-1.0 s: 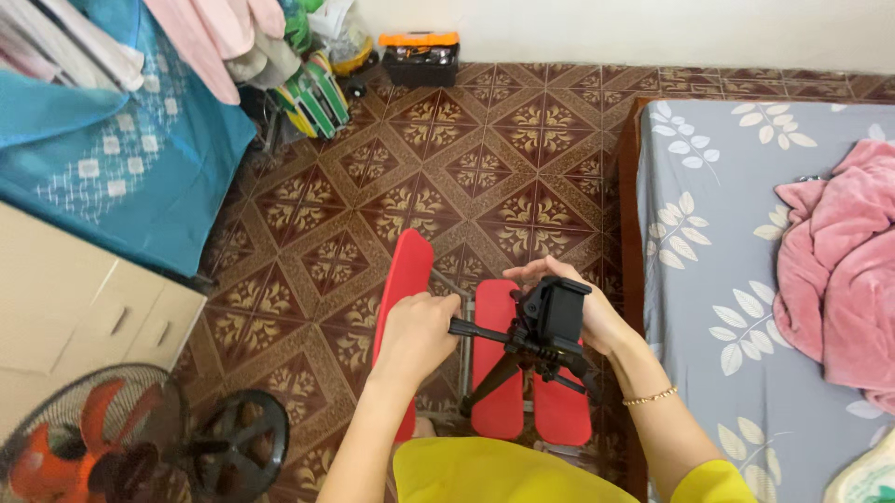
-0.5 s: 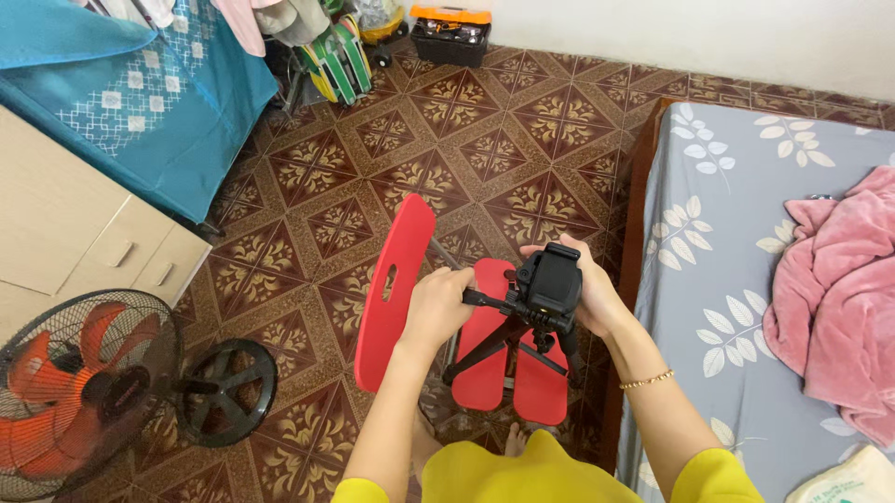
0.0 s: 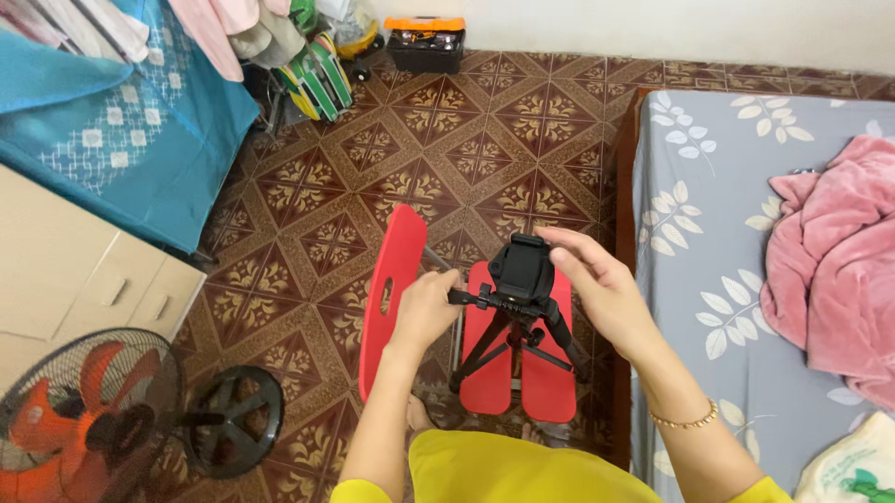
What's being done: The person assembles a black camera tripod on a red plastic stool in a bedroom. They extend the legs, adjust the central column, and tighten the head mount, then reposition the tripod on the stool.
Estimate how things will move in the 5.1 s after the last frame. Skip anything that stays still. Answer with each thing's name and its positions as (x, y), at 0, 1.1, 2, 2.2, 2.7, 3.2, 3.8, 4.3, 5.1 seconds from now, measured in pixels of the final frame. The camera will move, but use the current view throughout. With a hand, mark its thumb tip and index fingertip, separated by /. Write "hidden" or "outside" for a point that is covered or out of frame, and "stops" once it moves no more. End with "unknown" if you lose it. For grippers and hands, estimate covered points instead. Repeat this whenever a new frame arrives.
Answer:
black camera tripod with phone holder: (519, 314) (475, 296) (477, 284) (474, 279) (461, 278) (461, 279) (466, 279) (455, 274) (455, 271)
left hand: (456, 298)/(457, 289) (449, 314)/(442, 298) (460, 256)/(405, 220) (446, 253)/(398, 219) (444, 248)/(405, 220) (443, 248)/(402, 218) (444, 251)/(403, 222) (419, 243)/(382, 210) (431, 248)/(391, 212)
right hand: (561, 258)/(546, 240) (477, 220)/(464, 213) (486, 207)/(466, 199) (478, 232)/(474, 202) (458, 262)/(447, 233) (457, 262)/(452, 235) (489, 230)/(487, 217) (458, 270)/(459, 240) (447, 268)/(461, 241)

